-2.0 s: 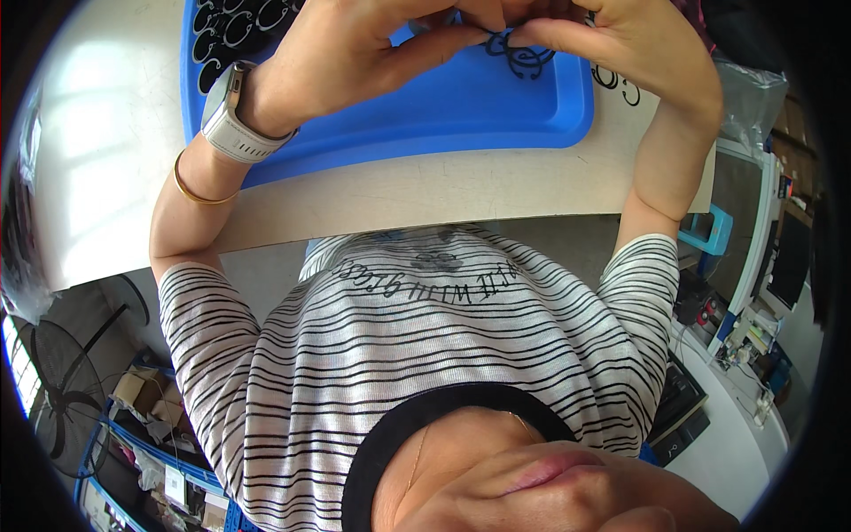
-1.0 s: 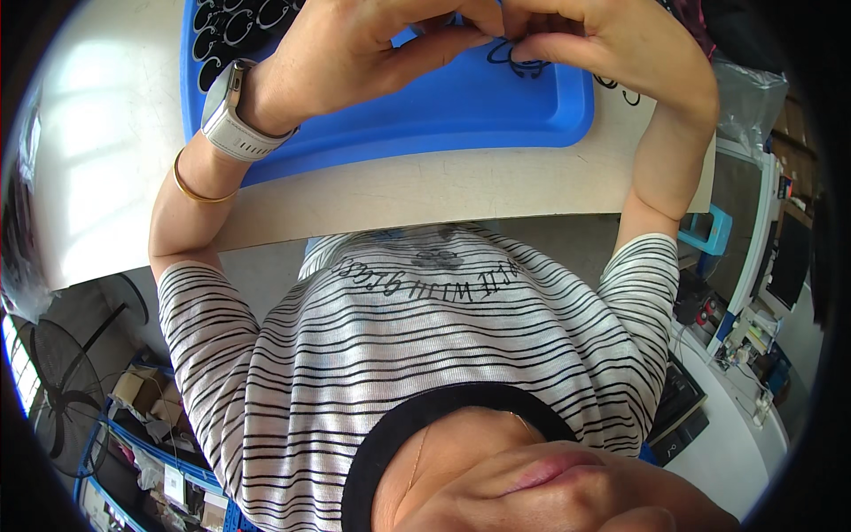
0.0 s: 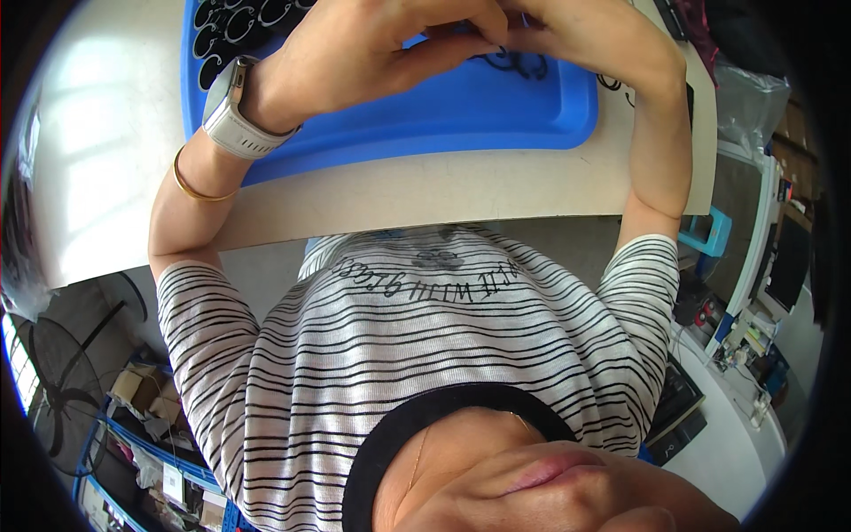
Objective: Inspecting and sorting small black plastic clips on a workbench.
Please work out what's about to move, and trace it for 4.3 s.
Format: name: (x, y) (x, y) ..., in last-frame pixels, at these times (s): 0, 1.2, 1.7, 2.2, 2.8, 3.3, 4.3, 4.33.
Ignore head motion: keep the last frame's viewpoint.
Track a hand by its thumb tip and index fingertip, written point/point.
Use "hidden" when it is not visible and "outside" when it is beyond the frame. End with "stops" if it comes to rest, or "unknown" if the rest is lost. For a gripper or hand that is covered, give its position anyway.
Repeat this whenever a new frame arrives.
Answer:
black C-shaped ring clip: (497, 56) (530, 2) (502, 19) (490, 13) hidden hidden hidden hidden
left hand: (481, 48)/(490, 40) (498, 47)/(518, 7) (478, 51)/outside (475, 16)/outside outside outside (473, 10)/outside (471, 9)/outside
right hand: (507, 42)/(508, 30) (541, 40)/(538, 29) (543, 28)/(543, 20) (542, 26)/(543, 11) (506, 50)/(517, 24) (510, 76)/(519, 41) (527, 79)/(533, 55) (528, 78)/(534, 56)

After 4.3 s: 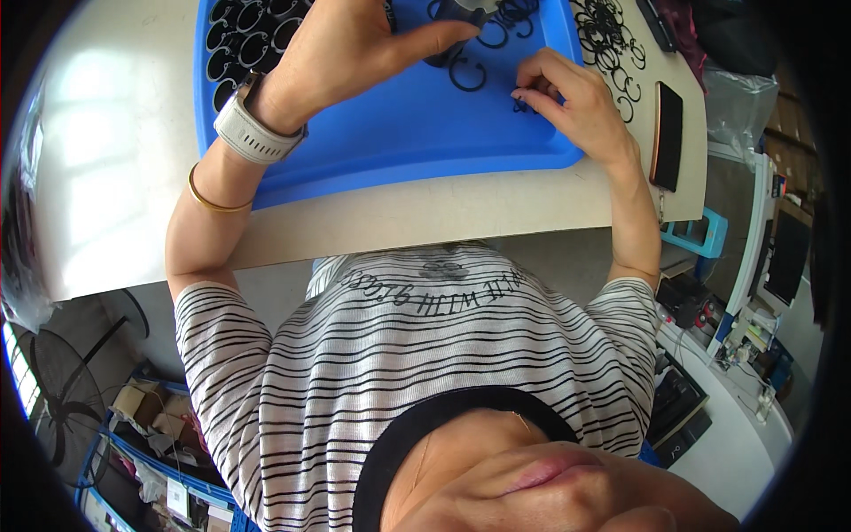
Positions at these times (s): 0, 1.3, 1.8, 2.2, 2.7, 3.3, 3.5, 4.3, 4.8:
black C-shaped ring clip: (524, 98) (507, 117) (497, 108) (498, 110) (502, 122) (495, 110) (490, 112) (496, 114) (499, 122)
black C-shaped ring clip: (521, 104) (497, 129) (489, 122) (493, 125) (506, 128) (506, 130) (529, 123) (505, 122) (505, 130)
left hand: (460, 39)/outside (478, 122)/(481, 101) (482, 110)/(479, 94) (484, 109)/(502, 95) (484, 107)/(503, 96) (481, 95)/(501, 83) (478, 92)/(498, 80) (477, 105)/(493, 89) (486, 118)/(499, 101)
right hand: (517, 99)/(522, 77) (502, 117)/(511, 99) (513, 113)/(517, 99) (516, 113)/(516, 99) (495, 151)/(498, 110) (510, 130)/(508, 106) (537, 108)/(529, 90) (519, 124)/(519, 113) (525, 124)/(518, 115)

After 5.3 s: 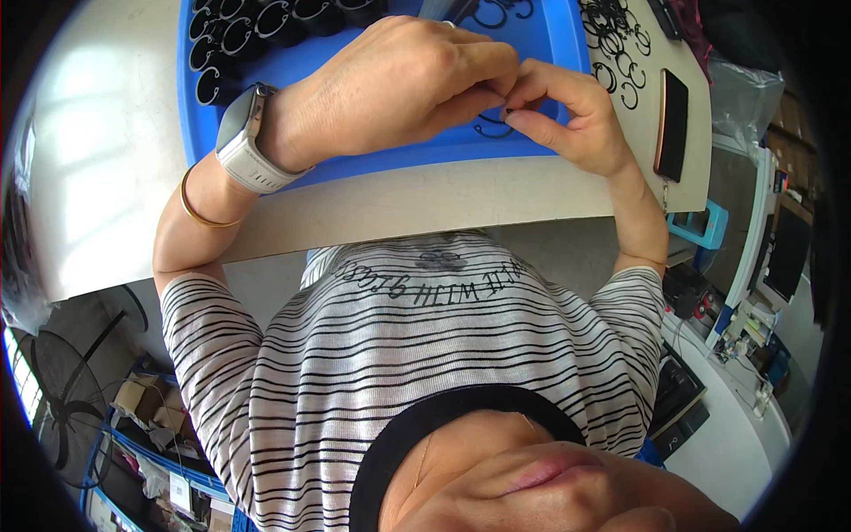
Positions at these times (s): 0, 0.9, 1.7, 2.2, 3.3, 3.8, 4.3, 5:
black C-shaped ring clip: (495, 109) (498, 99) (484, 87) (489, 92) (506, 80) (503, 66) (502, 88) (500, 76)
black C-shaped ring clip: (496, 120) (493, 117) (482, 103) (477, 112) (481, 111) (479, 106) (480, 113) (497, 110)
left hand: (482, 101)/(489, 88) (479, 86)/(507, 63) (459, 114)/(521, 69) (478, 103)/(529, 76) (489, 92)/(557, 62) (476, 90)/(533, 55) (495, 93)/(547, 66) (485, 112)/(530, 41)
right hand: (506, 123)/(507, 111) (516, 123)/(508, 111) (503, 93)/(491, 89) (494, 106)/(481, 90) (506, 100)/(485, 93) (519, 84)/(491, 94) (503, 107)/(490, 93) (533, 76)/(503, 91)

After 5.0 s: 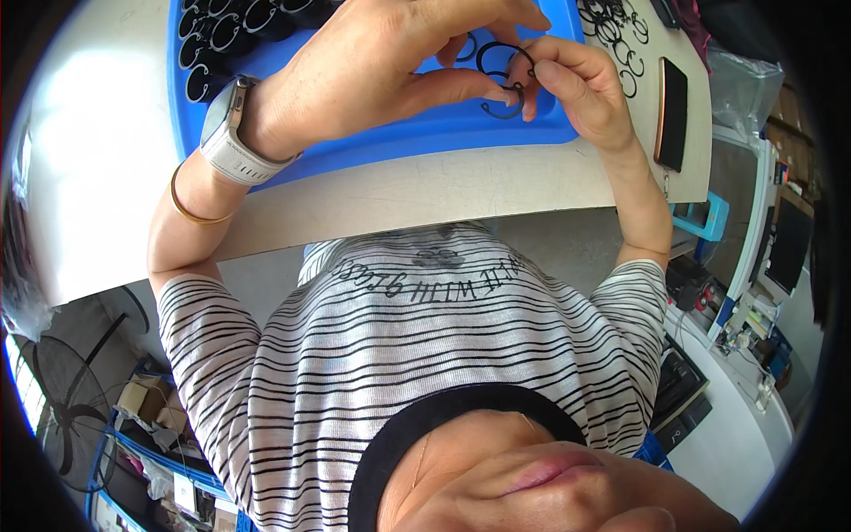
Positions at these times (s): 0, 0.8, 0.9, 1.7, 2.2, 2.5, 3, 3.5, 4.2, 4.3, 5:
black C-shaped ring clip: (501, 100) (497, 99) (497, 99) (501, 92) (499, 93) (499, 94) hidden hidden (498, 92) (498, 92) (504, 82)
left hand: (490, 100)/(534, 30) (474, 93)/(537, 38) (478, 94)/(543, 39) (466, 10)/outside outside outside outside (452, 2)/outside (458, 11)/outside (445, 8)/outside (452, 12)/outside
right hand: (537, 65)/(506, 81) (522, 82)/(504, 84) (522, 83)/(504, 83) (530, 86)/(507, 85) (527, 92)/(505, 91) (526, 93)/(504, 91) unknown

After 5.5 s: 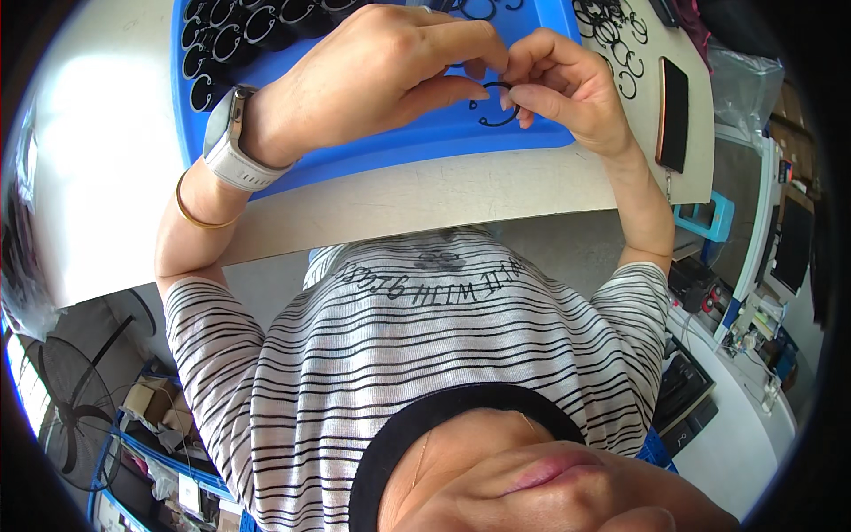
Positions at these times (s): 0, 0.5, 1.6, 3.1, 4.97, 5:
black C-shaped ring clip: (495, 104) (490, 84) (491, 102) (492, 83) stops
left hand: (457, 93)/(482, 69) (478, 90)/(499, 60) (479, 89)/(497, 78) (467, 108)/(514, 75) (477, 104)/(526, 75) (478, 104)/(526, 75)
right hand: (517, 98)/(500, 71) (502, 103)/(486, 79) (506, 101)/(489, 101) (521, 84)/(496, 76) stops

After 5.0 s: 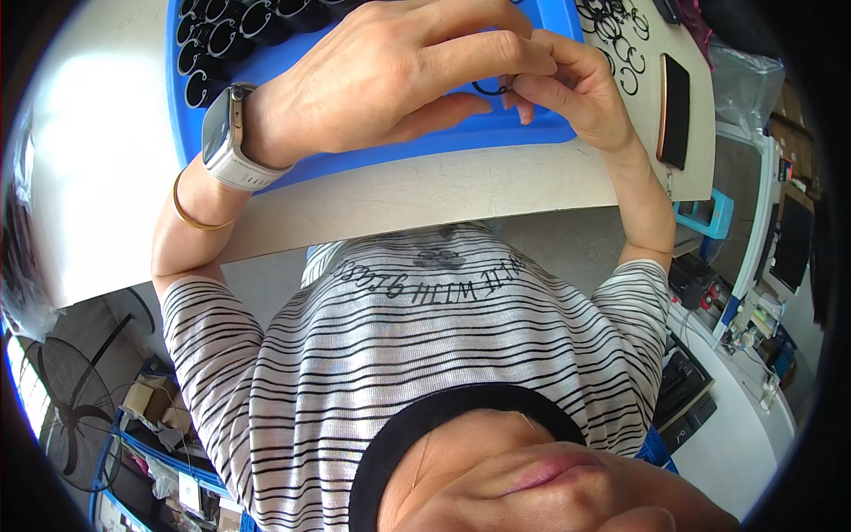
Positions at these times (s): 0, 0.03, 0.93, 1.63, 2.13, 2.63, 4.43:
left hand: (477, 99)/(527, 70) (478, 98)/(528, 70) (443, 15)/outside outside outside outside outside
right hand: (518, 86)/(499, 76) (517, 86)/(499, 77) (515, 97)/(495, 89) (512, 104)/(497, 96) stops

